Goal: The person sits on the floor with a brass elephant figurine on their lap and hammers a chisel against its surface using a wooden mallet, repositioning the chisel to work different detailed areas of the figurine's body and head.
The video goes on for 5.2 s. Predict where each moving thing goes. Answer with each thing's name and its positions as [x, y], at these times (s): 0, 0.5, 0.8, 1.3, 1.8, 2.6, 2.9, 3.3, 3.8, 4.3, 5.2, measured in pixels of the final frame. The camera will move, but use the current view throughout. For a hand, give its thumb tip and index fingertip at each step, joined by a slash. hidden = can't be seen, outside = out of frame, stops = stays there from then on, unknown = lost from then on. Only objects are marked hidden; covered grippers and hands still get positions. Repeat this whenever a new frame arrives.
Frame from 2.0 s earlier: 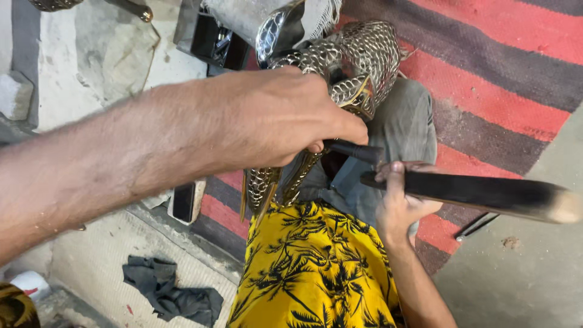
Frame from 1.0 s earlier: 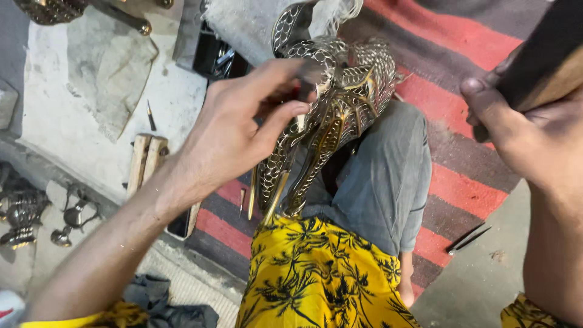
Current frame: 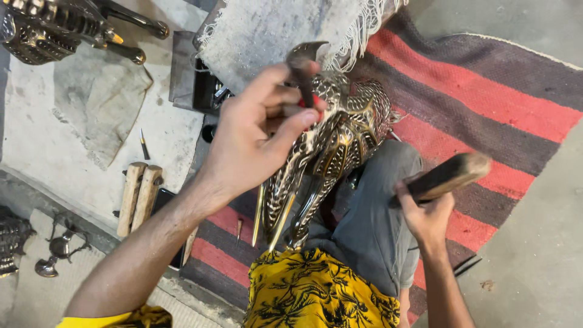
dark chisel with red band: [305, 87] [326, 104] [324, 107] [292, 103] [270, 105] [355, 122] [358, 125] [361, 144] [362, 165] [361, 145] [343, 102]
wooden mallet stick: [442, 179] [487, 86] [503, 36] [359, 60] [303, 26] [465, 113] [489, 132] [475, 174] [411, 203] [474, 181] [493, 74]
left hand: [311, 116]/[311, 69] [316, 128]/[329, 92] [310, 130]/[321, 94] [297, 123]/[292, 100] [286, 123]/[268, 100] [332, 139]/[359, 108] [333, 140]/[366, 116] [327, 141]/[358, 143] [330, 161]/[373, 158] [331, 149]/[363, 148] [325, 123]/[344, 87]
right hand: [402, 181]/[410, 182] [452, 120]/[464, 109] [439, 104]/[450, 97] [432, 87]/[437, 49] [396, 54]/outside [420, 150]/[431, 151] [420, 161]/[433, 157] [391, 178]/[401, 176] [381, 193]/[392, 192] [393, 185]/[401, 184] [418, 119]/[433, 122]

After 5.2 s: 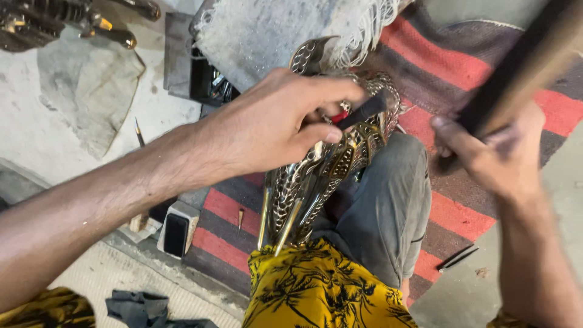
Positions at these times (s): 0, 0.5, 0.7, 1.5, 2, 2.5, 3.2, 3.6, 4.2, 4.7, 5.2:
brass elephant figurine: [337, 148] [337, 148] [337, 148] [337, 148] [337, 148] [337, 148] [313, 150] [296, 193] [248, 326] [280, 270] [255, 221]
dark chisel with red band: [360, 113] [319, 94] [306, 92] [273, 121] [356, 100] [370, 127] [236, 141] [273, 181] outside [356, 290] [256, 254]
wooden mallet stick: [515, 82] [390, 36] [374, 26] [307, 15] [507, 53] [478, 133] [414, 53] [388, 64] [360, 200] [370, 122] [325, 138]
left hand: [340, 134]/[362, 97] [317, 126]/[319, 83] [309, 124]/[304, 82] [298, 139]/[277, 123] [337, 132]/[354, 87] [346, 147]/[379, 114] [248, 155]/[241, 120] [277, 200]/[274, 167] outside [358, 315]/[359, 280] [259, 267]/[257, 240]
right hand: [432, 124]/[448, 127] [426, 73]/[442, 53] [417, 56]/[420, 24] [397, 56]/[414, 20] [436, 88]/[455, 91] [441, 147]/[456, 151] [376, 101]/[390, 81] [350, 87]/[364, 83] [320, 225]/[333, 208] [331, 169]/[347, 156] [303, 179]/[310, 155]

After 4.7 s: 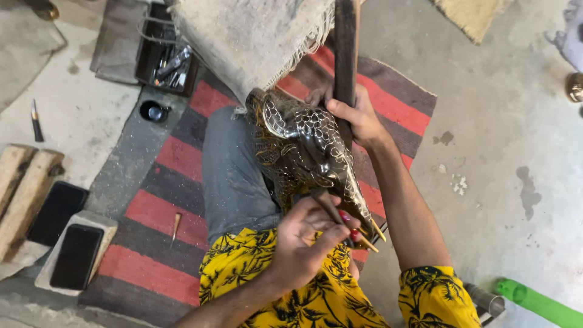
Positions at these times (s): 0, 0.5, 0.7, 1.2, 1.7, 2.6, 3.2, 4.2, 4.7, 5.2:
brass elephant figurine: [305, 150] [253, 155] [256, 153] [262, 128] stops
dark chisel with red band: [335, 214] [236, 208] [223, 197] [280, 132] [321, 146] [312, 135] [270, 133] [264, 141] [325, 122] [342, 132]
wooden mallet stick: [345, 64] [299, 97] [324, 96] [369, 140] [428, 137] [407, 131] [446, 19] [391, 85] [462, 80] [478, 118]
left hand: [340, 234]/[336, 206] [241, 219]/[235, 194] [231, 209]/[223, 187] [276, 160]/[278, 122] [302, 164]/[323, 135] [294, 157]/[309, 131] [272, 150]/[269, 119] [272, 150]/[260, 134] [309, 150]/[322, 109] [312, 152]/[341, 126]
right hand: [319, 100]/[322, 102] [280, 133]/[282, 116] [296, 130]/[301, 120] [335, 165]/[337, 163] [382, 170]/[388, 163] [404, 139]/[411, 135] [428, 98]/[440, 92] [452, 73]/[434, 61] [413, 133]/[422, 126] [426, 145]/[434, 140]

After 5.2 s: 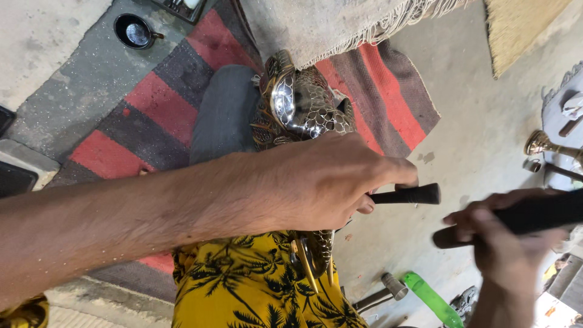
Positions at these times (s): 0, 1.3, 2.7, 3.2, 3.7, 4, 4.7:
dark chisel with red band: [405, 195] [395, 224] [311, 170] [392, 166] [404, 185] [402, 207] [393, 208]
wooden mallet stick: [524, 217] [507, 248] [417, 106] [579, 107] [579, 193] [486, 208] [549, 229]
left hand: [361, 200]/[405, 186] [358, 211]/[405, 211] [321, 191]/[314, 167] [363, 192]/[391, 152] [364, 196]/[403, 178] [364, 205]/[410, 193] [359, 213]/[397, 197]
right hand: [458, 214]/[468, 213] [439, 213]/[455, 222] [470, 119]/[480, 81] [489, 179]/[505, 171] [517, 190]/[518, 181] [456, 214]/[464, 211] [473, 209]/[487, 211]

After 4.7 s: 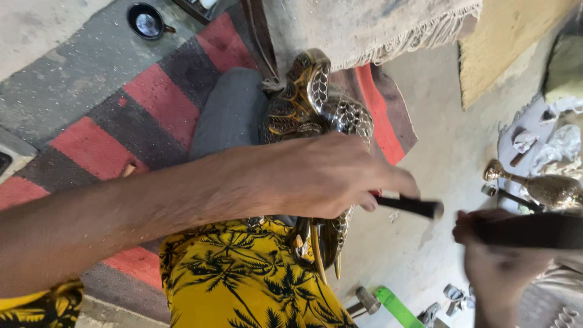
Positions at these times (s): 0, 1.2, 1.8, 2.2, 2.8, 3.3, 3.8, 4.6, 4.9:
dark chisel with red band: [408, 205] [345, 178] [339, 167] [410, 188] [422, 218] [408, 226] [405, 195] [385, 185] [371, 172]
wooden mallet stick: [528, 231] [443, 144] [434, 116] [494, 165] [543, 249] [497, 260] outside [502, 172] [492, 146]
left hand: [375, 209]/[412, 195] [346, 190]/[352, 170] [345, 189]/[348, 165] [380, 199]/[412, 177] [386, 201]/[430, 203] [379, 204]/[416, 217] [376, 203]/[410, 183] [367, 196]/[391, 175] [360, 191]/[375, 170]
right hand: [465, 214]/[476, 216] [485, 161]/[481, 138] [491, 159]/[477, 128] [496, 217]/[505, 190] [475, 229]/[491, 232] [470, 230]/[515, 230] [542, 235]/[548, 237] [533, 198]/[539, 174] [521, 187]/[518, 153]

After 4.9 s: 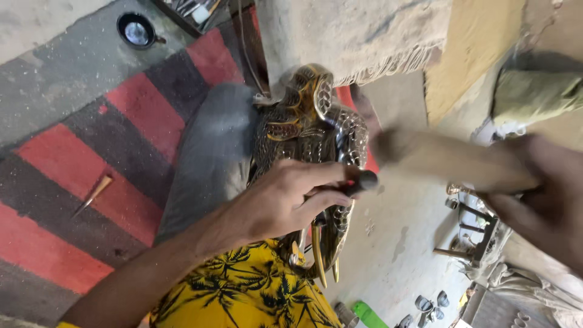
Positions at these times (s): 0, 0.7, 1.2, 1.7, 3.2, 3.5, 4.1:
dark chisel with red band: [357, 184] [315, 178] [343, 170] [411, 180] [396, 223] [392, 215] [395, 195]
wooden mallet stick: [460, 161] [452, 27] [407, 111] [508, 173] outside outside [505, 207]
left hand: [347, 202]/[361, 183] [324, 197]/[321, 179] [341, 193]/[345, 170] [380, 195]/[417, 171] [360, 203]/[413, 213] [362, 204]/[407, 205] [365, 201]/[401, 183]
right hand: [486, 198]/[482, 168] [421, 125]/[422, 76] [484, 154]/[476, 119] [518, 201]/[529, 179] [502, 236]/[515, 243] [515, 229]/[538, 221] [533, 209]/[549, 202]

